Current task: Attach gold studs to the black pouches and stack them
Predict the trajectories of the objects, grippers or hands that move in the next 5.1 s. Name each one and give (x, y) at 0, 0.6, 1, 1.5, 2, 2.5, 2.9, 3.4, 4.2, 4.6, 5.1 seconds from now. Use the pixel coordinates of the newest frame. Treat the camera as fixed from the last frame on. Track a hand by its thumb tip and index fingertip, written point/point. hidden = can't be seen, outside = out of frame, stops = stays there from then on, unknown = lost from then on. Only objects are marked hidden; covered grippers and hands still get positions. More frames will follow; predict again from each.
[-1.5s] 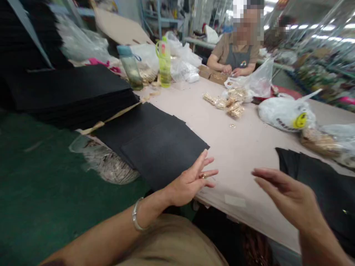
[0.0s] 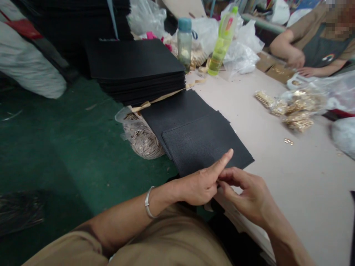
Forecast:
black pouch: (204, 148) (204, 148) (204, 148) (204, 148) (204, 148) (204, 148) (204, 148) (204, 148) (207, 153) (209, 152) (204, 157)
handful of small gold studs: hidden (221, 165) (224, 172) (229, 172) (228, 174) (227, 176) (227, 176) (208, 171) hidden hidden hidden
left hand: (218, 186)/(230, 151) (226, 171)/(230, 146) (224, 175)/(233, 168) (224, 175)/(231, 172) (223, 178)/(231, 176) (222, 177)/(229, 174) (221, 178)/(229, 175) (209, 174)/(211, 172) (195, 161)/(194, 165) (195, 157)/(190, 165) (197, 161)/(203, 156)
right hand: (225, 184)/(217, 180) (226, 178)/(223, 170) (227, 177)/(226, 170) (229, 176)/(229, 169) (228, 176)/(228, 169) (228, 177)/(227, 169) (227, 177)/(226, 170) (221, 172)/(222, 168) (205, 151)/(206, 150) (202, 154)/(202, 155) (209, 153)/(214, 149)

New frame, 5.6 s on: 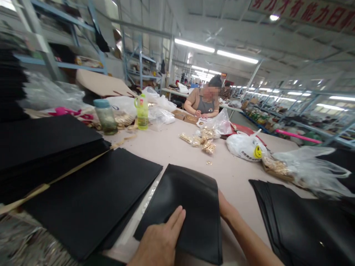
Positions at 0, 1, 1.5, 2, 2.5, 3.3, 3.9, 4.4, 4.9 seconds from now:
black pouch: (186, 211) (185, 208) (185, 211) (187, 206) (185, 208) (182, 210) (231, 216) (286, 223) (286, 223)
handful of small gold studs: hidden hidden hidden hidden hidden hidden hidden (169, 246) outside
gold stud: hidden (212, 163) (201, 201) (187, 218) (186, 220) (188, 217) hidden hidden hidden
left hand: (163, 246)/(182, 212) (179, 262)/(186, 227) (184, 259)/(187, 226) (189, 262)/(187, 230) (187, 261)/(186, 228) (176, 248)/(186, 235) (176, 246)/(186, 226) (172, 252)/(170, 208) outside/(117, 241)
right hand: (200, 185)/(198, 181) (214, 165)/(213, 166) (198, 201)/(202, 200) (187, 216)/(187, 220) (185, 218)/(188, 216) (190, 182)/(195, 176) unknown

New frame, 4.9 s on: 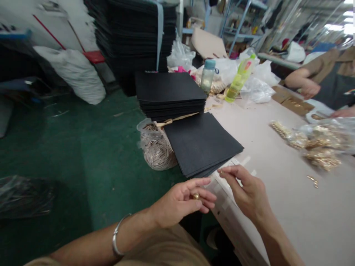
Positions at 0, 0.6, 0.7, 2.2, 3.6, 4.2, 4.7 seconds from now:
black pouch: (204, 144) (203, 154) (204, 156) (219, 171) (274, 218) (266, 212) (267, 215)
left hand: (206, 204)/(211, 181) (178, 162)/(175, 161) (179, 163)/(175, 159) unknown
right hand: (224, 174)/(220, 174) (208, 160)/(205, 162) (209, 163)/(207, 164) (212, 169)/(213, 170) unknown

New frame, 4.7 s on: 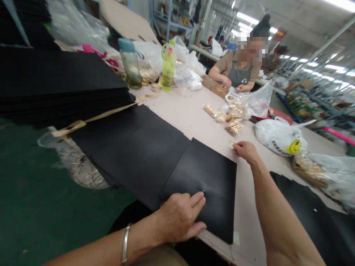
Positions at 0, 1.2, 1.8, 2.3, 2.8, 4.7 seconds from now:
black pouch: (205, 185) (203, 181) (200, 179) (215, 187) (343, 235) (314, 227)
gold stud: (233, 146) (203, 193) (203, 189) (214, 195) (335, 211) (330, 207)
left hand: (204, 228)/(206, 200) (203, 226)/(204, 204) (200, 216)/(205, 202) (202, 218)/(210, 208) (242, 235)/(246, 231) (299, 198)/(288, 197)
right hand: (234, 146)/(232, 148) (204, 192)/(207, 192) (209, 165)/(213, 156) (239, 167)/(238, 166) outside (340, 224)/(338, 218)

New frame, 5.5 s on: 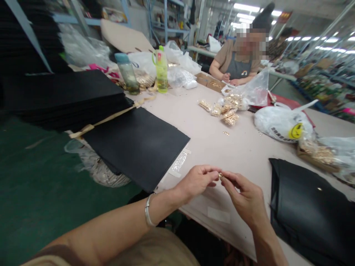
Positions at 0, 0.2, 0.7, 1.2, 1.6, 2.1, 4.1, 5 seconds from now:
black pouch: (141, 146) (141, 146) (141, 146) (141, 146) (141, 146) (142, 152) (156, 135) (193, 167)
handful of small gold studs: (220, 175) (210, 175) (184, 175) (167, 168) (130, 171) hidden hidden hidden
left hand: (222, 172)/(224, 170) (210, 179)/(212, 177) (183, 176)/(188, 173) (163, 170)/(169, 168) (129, 171)/(133, 167) (115, 178)/(121, 181) unknown
right hand: (224, 181)/(220, 174) (212, 181)/(206, 174) (187, 178)/(185, 173) (168, 169)/(167, 169) (135, 167)/(131, 168) (145, 156)/(147, 156) (172, 143)/(180, 139) (227, 133)/(225, 135)

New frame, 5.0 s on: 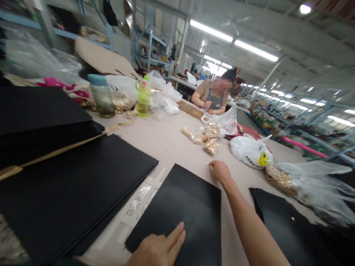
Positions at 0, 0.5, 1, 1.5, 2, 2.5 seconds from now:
gold stud: (209, 163) (207, 162) (214, 169) (184, 234) stops
right hand: (212, 165)/(210, 166) (207, 161)/(211, 161) (215, 172)/(214, 171) (186, 235)/(186, 237) (185, 232)/(185, 234) (187, 210)/(191, 202)

